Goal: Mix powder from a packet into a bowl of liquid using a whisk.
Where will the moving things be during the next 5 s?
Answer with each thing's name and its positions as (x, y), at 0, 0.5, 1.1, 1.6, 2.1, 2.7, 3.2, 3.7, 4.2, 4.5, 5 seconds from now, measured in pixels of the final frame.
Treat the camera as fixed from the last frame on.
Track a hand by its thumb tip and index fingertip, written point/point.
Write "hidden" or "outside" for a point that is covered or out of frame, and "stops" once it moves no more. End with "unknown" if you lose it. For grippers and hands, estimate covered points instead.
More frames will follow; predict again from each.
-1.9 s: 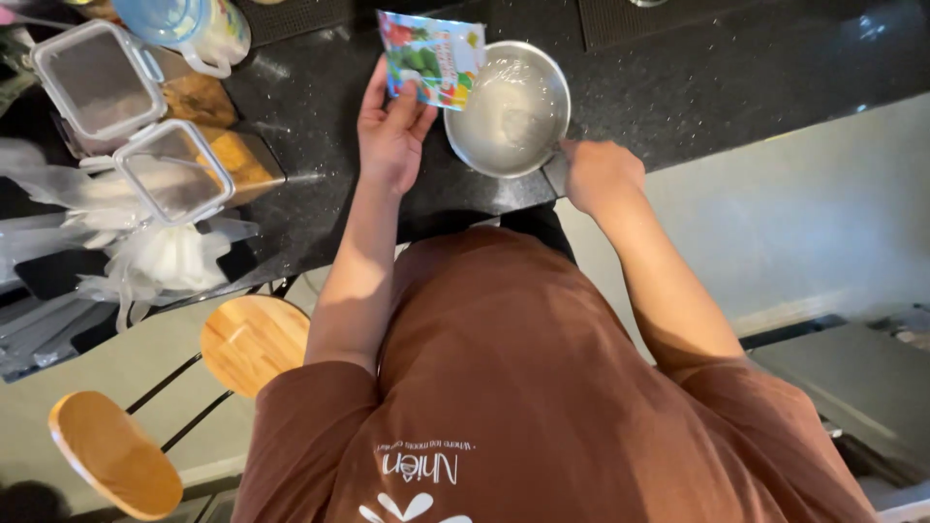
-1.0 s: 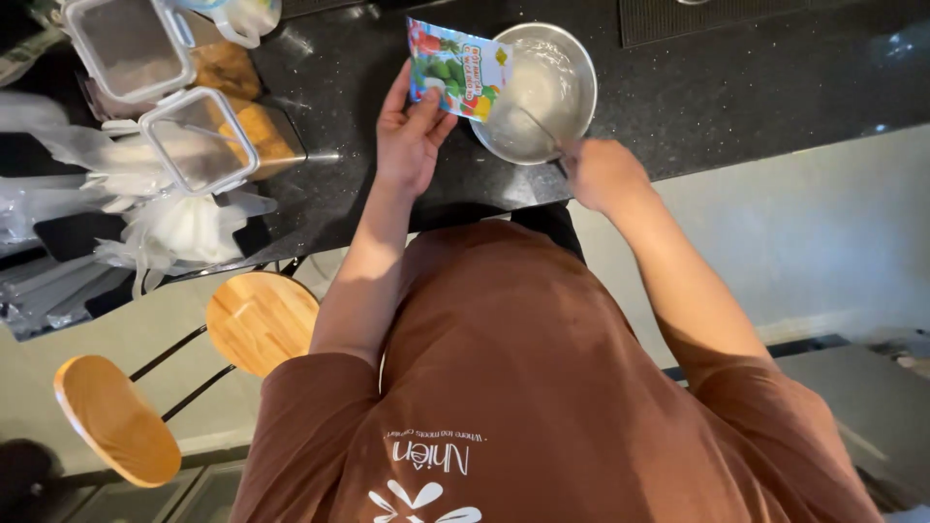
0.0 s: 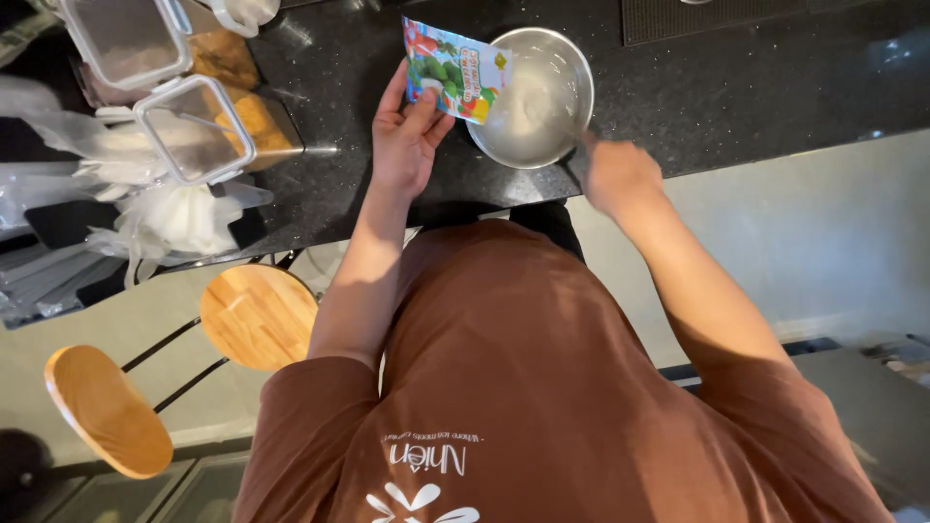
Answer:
colorful powder packet: (455, 71) (486, 67) (497, 46) (489, 52) (510, 59) (513, 60) (484, 37) (502, 44) (499, 43) (513, 52) (483, 48)
metal whisk: (574, 129) (552, 117) (560, 137) (565, 120) (555, 115) (545, 129) (541, 150) (564, 113) (539, 138) (540, 136) (561, 138)
left hand: (427, 94)/(413, 59) (458, 88)/(442, 49) (468, 61)/(452, 15) (459, 72)/(440, 25) (482, 77)/(474, 29) (488, 76)/(479, 25) (449, 52)/(430, 12) (466, 64)/(447, 19) (469, 52)/(453, 16) (484, 62)/(474, 22) (447, 63)/(427, 22)
right hand: (594, 171)/(579, 133) (573, 150)/(558, 117) (576, 171)/(559, 149) (586, 151)/(570, 121) (579, 138)/(565, 116) (559, 153)/(545, 129) (567, 176)/(552, 160) (586, 146)/(568, 120) (565, 160)/(547, 149) (557, 155)/(541, 139) (586, 167)/(567, 142)

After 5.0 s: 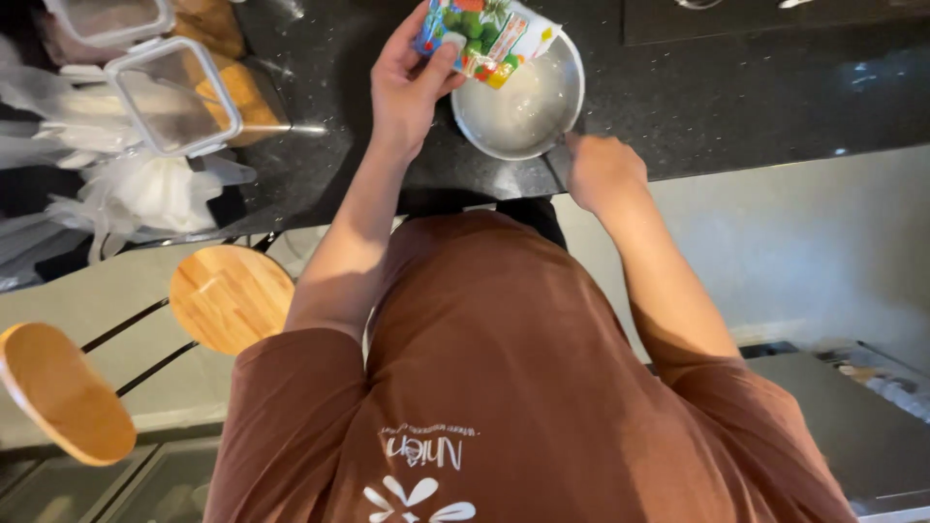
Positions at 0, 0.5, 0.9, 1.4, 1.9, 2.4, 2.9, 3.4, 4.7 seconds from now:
colorful powder packet: (487, 36) (469, 39) (462, 44) (476, 41) (470, 53) (471, 46) (475, 42) (492, 39) (509, 39)
metal whisk: (559, 135) (568, 110) (561, 139) (552, 110) (539, 143) (565, 120) (539, 142) (554, 132) (540, 142)
left hand: (449, 49)/(431, 4) (433, 58)/(413, 19) (429, 64)/(409, 25) (444, 62)/(430, 26) (427, 49)/(439, 44) (431, 47)/(436, 37) (440, 46)/(438, 34) (452, 43)/(441, 3) (485, 32)/outside
right hand: (582, 166)/(565, 139) (585, 148)/(569, 116) (587, 168)/(564, 140) (571, 144)/(554, 110) (557, 164)/(547, 148) (573, 161)/(566, 128) (550, 155)/(542, 145) (566, 137)/(554, 114) (561, 165)/(546, 142)

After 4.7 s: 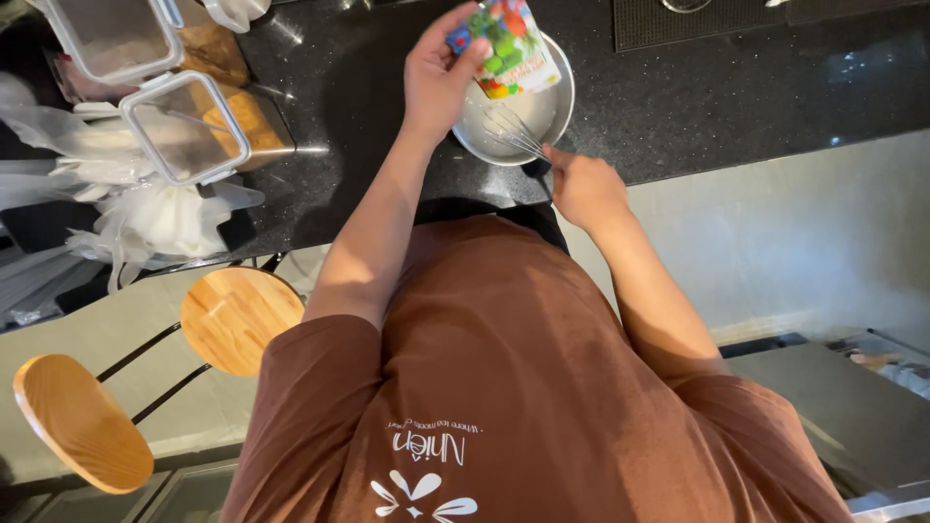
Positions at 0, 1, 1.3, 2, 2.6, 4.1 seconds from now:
colorful powder packet: (507, 48) (447, 58) (453, 60) (447, 66) stops
metal whisk: (539, 150) (539, 147) (540, 146) (553, 124) (556, 122) (562, 109)
left hand: (483, 42)/(468, 3) (407, 66)/(397, 37) (415, 71)/(403, 43) (413, 73)/(403, 46) (410, 75)/(400, 49) (408, 79)/(399, 54)
right hand: (560, 172)/(544, 149) (561, 170)/(543, 143) (562, 157)/(548, 141) (565, 153)/(547, 128) (572, 156)/(550, 125) (582, 151)/(560, 124)

